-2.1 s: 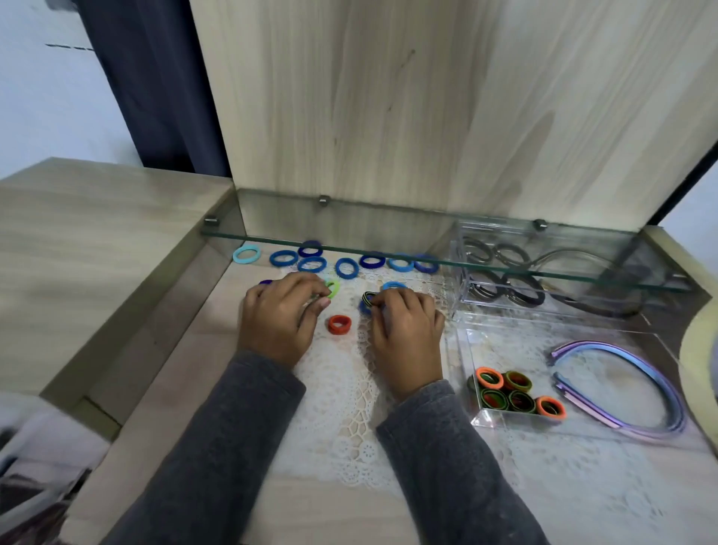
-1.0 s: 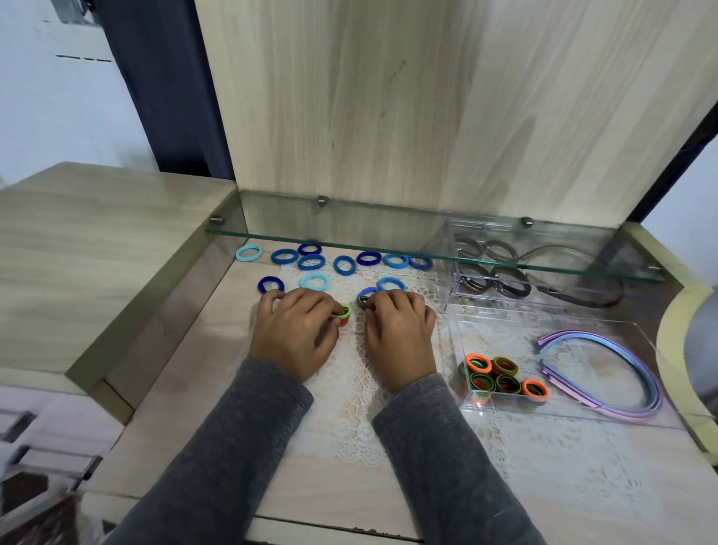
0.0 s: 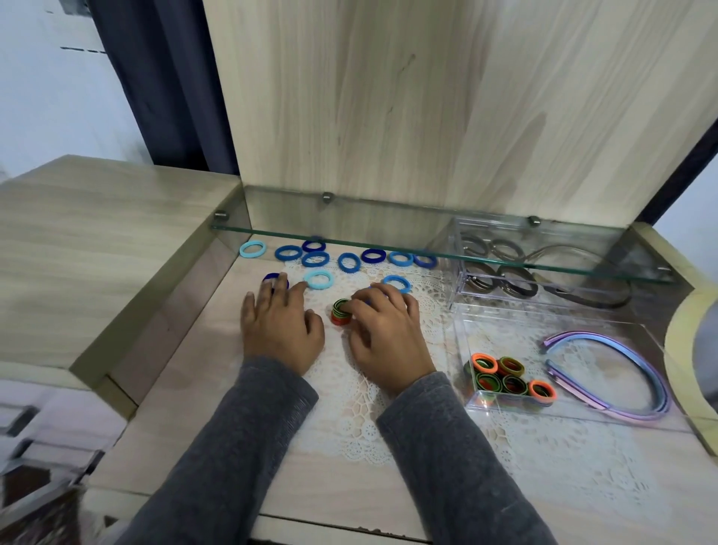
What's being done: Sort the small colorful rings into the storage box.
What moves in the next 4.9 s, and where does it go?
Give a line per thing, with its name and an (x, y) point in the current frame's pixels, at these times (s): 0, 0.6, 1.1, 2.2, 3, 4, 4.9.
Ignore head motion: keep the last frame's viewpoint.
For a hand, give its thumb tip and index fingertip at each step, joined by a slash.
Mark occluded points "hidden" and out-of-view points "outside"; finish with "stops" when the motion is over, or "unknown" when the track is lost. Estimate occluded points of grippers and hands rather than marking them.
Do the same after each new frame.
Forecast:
light green ring: (340, 314) (356, 325) (368, 344) (522, 338) (530, 361) hidden hidden
red ring: (339, 319) (354, 331) (367, 351) (517, 346) (527, 366) hidden hidden
dark green ring: (341, 307) (357, 320) (367, 338) (520, 329) (526, 354) (530, 369) (529, 367)
left hand: (307, 306)/(298, 272) (310, 315)/(321, 287) (337, 344)/(362, 329) (492, 330)/(528, 317) (496, 337)/(523, 331) (513, 363)/(524, 356) (513, 358)/(521, 350)
right hand: (356, 327)/(346, 311) (358, 337)/(354, 318) (361, 342)/(365, 331) (512, 345)/(509, 329) (527, 363)/(517, 352) (542, 369)/(515, 360) (560, 360)/(539, 350)

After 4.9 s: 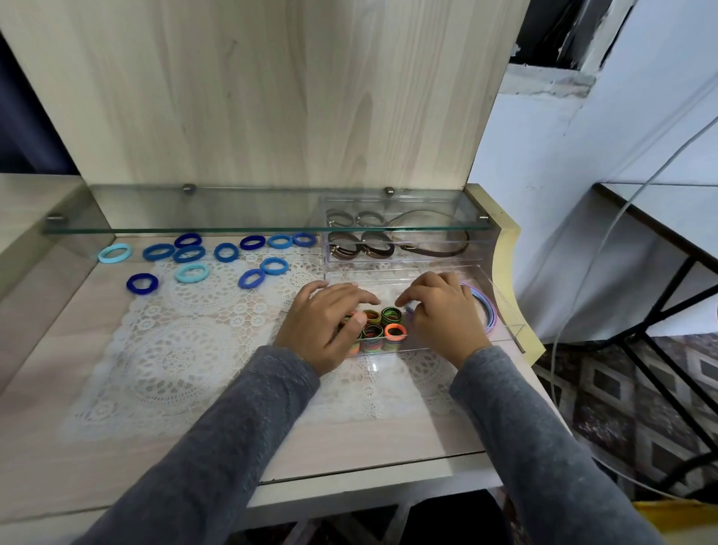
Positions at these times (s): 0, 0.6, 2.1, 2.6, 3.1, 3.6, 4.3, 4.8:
periwinkle blue ring: (251, 279) (251, 279) (251, 279) (251, 279) (251, 279) (252, 282) (214, 283) (209, 280)
left hand: (362, 306)/(376, 301) (354, 298)/(366, 305) (326, 284)/(342, 304) (277, 297)/(273, 275) (214, 295)/(182, 266) (194, 288)/(196, 284) (160, 284)/(140, 279) (151, 291)/(141, 286)
right hand: (412, 304)/(398, 299) (409, 305)/(396, 304) (408, 304)/(391, 304) (390, 287)/(372, 276) (264, 310)/(268, 276) (261, 293)/(260, 277) (223, 293)/(227, 288) (224, 290)/(227, 288)

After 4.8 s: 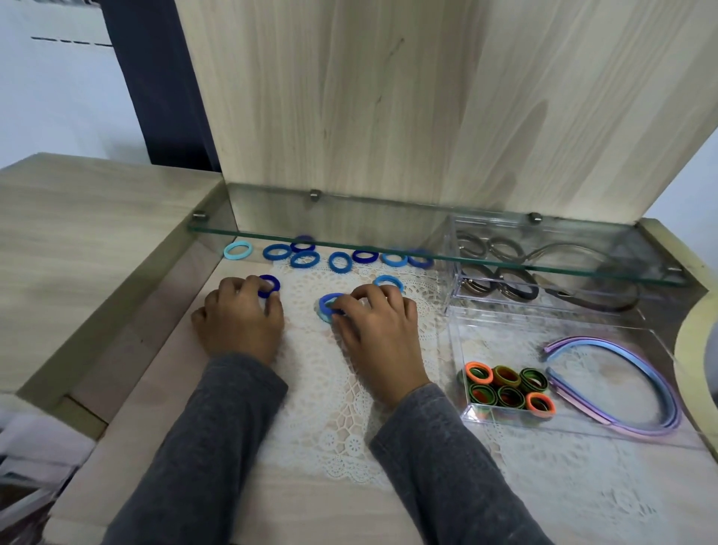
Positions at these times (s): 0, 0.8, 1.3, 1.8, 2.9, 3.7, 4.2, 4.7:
pale turquoise ring: (329, 311) (329, 311) (329, 311) (329, 311) (329, 311) (329, 311) (336, 336) (351, 365)
periwinkle blue ring: (333, 303) (336, 309) (336, 309) (336, 309) (336, 309) (336, 309) (337, 327) (352, 349)
navy blue ring: (266, 285) (325, 283) (334, 300) (341, 305) (332, 304) (334, 306) (339, 316) (352, 333)
left hand: (267, 296)/(258, 289) (311, 293)/(312, 286) (341, 301)/(324, 297) (348, 308)/(332, 298) (311, 311)/(322, 287) (310, 307)/(302, 272) (310, 306)/(301, 275) (320, 318)/(334, 297)
right hand: (340, 311)/(341, 307) (365, 303)/(367, 300) (366, 303)/(366, 302) (376, 300)/(377, 299) (344, 315)/(338, 304) (341, 323)/(340, 309) (347, 329)/(340, 314) (352, 338)/(347, 323)

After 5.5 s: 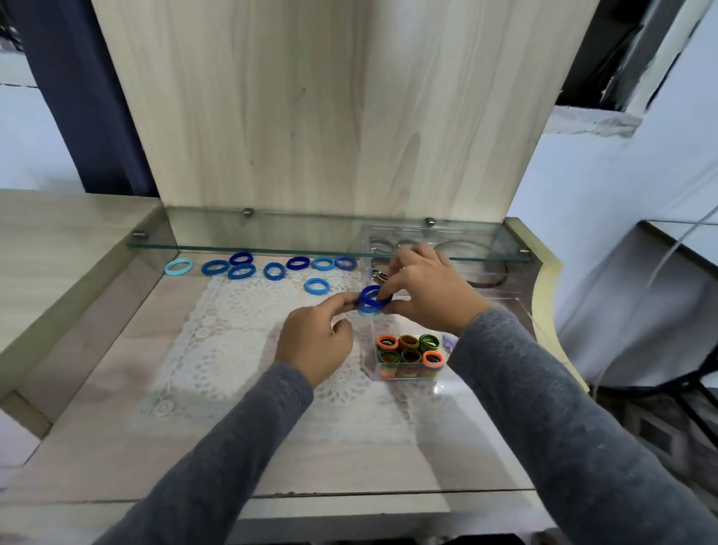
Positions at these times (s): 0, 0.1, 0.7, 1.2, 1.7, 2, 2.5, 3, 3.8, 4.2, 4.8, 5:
pale turquoise ring: (370, 308) (382, 307) (389, 327) hidden hidden hidden hidden hidden hidden hidden hidden hidden
periwinkle blue ring: (371, 302) (383, 302) (390, 320) (390, 328) hidden hidden hidden hidden hidden hidden hidden hidden
navy blue ring: (374, 296) (385, 295) (392, 314) (391, 323) (392, 324) (388, 327) stops
left hand: (340, 320)/(356, 291) (352, 319)/(370, 291) (353, 328)/(372, 294) (353, 327)/(371, 293) (353, 328)/(371, 293) (352, 327)/(370, 292) (350, 328)/(368, 294) (348, 330)/(364, 297) (350, 332)/(366, 304) (347, 326)/(363, 304) (284, 312)/(270, 283) (276, 310)/(254, 285)
right hand: (377, 305)/(370, 293) (388, 306)/(381, 292) (397, 321)/(388, 307) (402, 322)/(386, 316) (405, 318)/(383, 315) (400, 318)/(378, 319) (400, 320)/(377, 320) (394, 324)/(372, 321) (416, 318)/(398, 321) (413, 316)/(396, 315) (326, 314)/(328, 300) (300, 321)/(310, 296)

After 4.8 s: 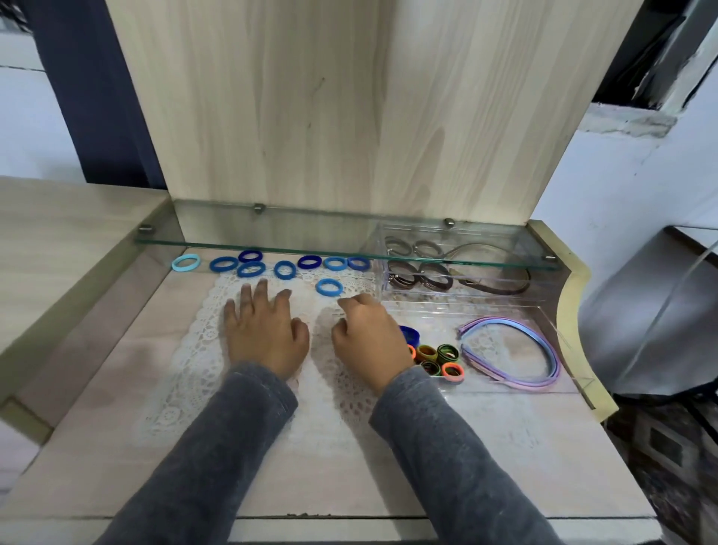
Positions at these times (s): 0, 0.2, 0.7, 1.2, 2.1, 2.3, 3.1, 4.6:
sky blue ring: (329, 288) (329, 288) (329, 287) (326, 296) (278, 304) stops
medium blue ring: (251, 269) (251, 269) (250, 268) (270, 285) (275, 307) stops
medium blue ring: (285, 270) (285, 270) (285, 270) (285, 270) (285, 270) (285, 270) (273, 273) (283, 299)
left hand: (295, 315)/(281, 283) (287, 312)/(265, 285) (265, 287)/(239, 261) (257, 285)/(257, 282) (255, 278)/(262, 267) (263, 274)/(273, 261) (270, 276)/(270, 273) (239, 292)/(236, 277)
right hand: (341, 319)/(342, 303) (312, 325)/(323, 298) (314, 308)/(334, 273) (332, 305)/(332, 290) (287, 310)/(287, 303) (288, 310)/(286, 303) (317, 301)/(328, 276) (312, 302)/(310, 273)

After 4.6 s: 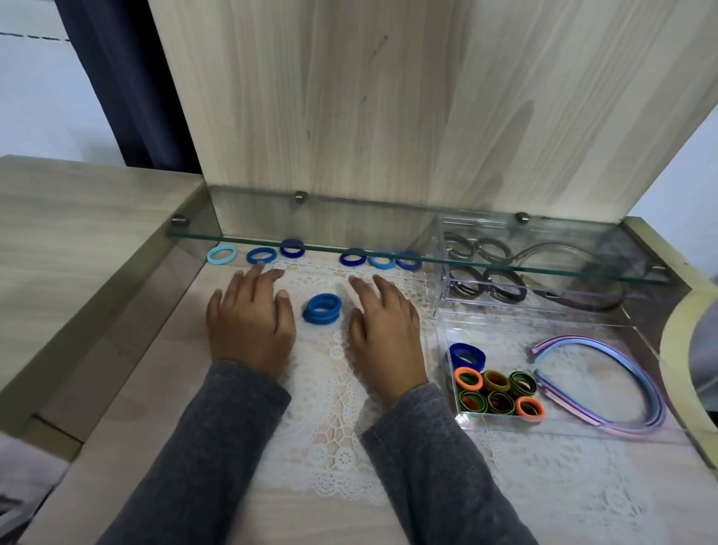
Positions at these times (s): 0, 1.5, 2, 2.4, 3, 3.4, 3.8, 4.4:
sky blue ring: (322, 310) (340, 330) (351, 337) (413, 321) (513, 331) (503, 346) (503, 355) (495, 361)
medium blue ring: (320, 316) (337, 340) (350, 351) (415, 337) (523, 345) (512, 358) (512, 365) hidden
medium blue ring: (324, 303) (344, 327) (355, 335) (420, 322) (527, 331) (516, 345) (514, 352) (507, 362)
left hand: (277, 294)/(274, 275) (293, 309)/(303, 286) (326, 351)/(338, 304) (388, 355)/(405, 305) (483, 344)/(503, 308) (463, 355)/(497, 331) (455, 361)/(490, 329) (466, 351)/(486, 327)
right hand: (357, 309)/(355, 274) (359, 332)/(351, 313) (360, 346)/(355, 325) (422, 336)/(413, 315) (524, 346)/(512, 326) (518, 359)/(507, 341) (535, 360)/(500, 342) (516, 357)/(483, 344)

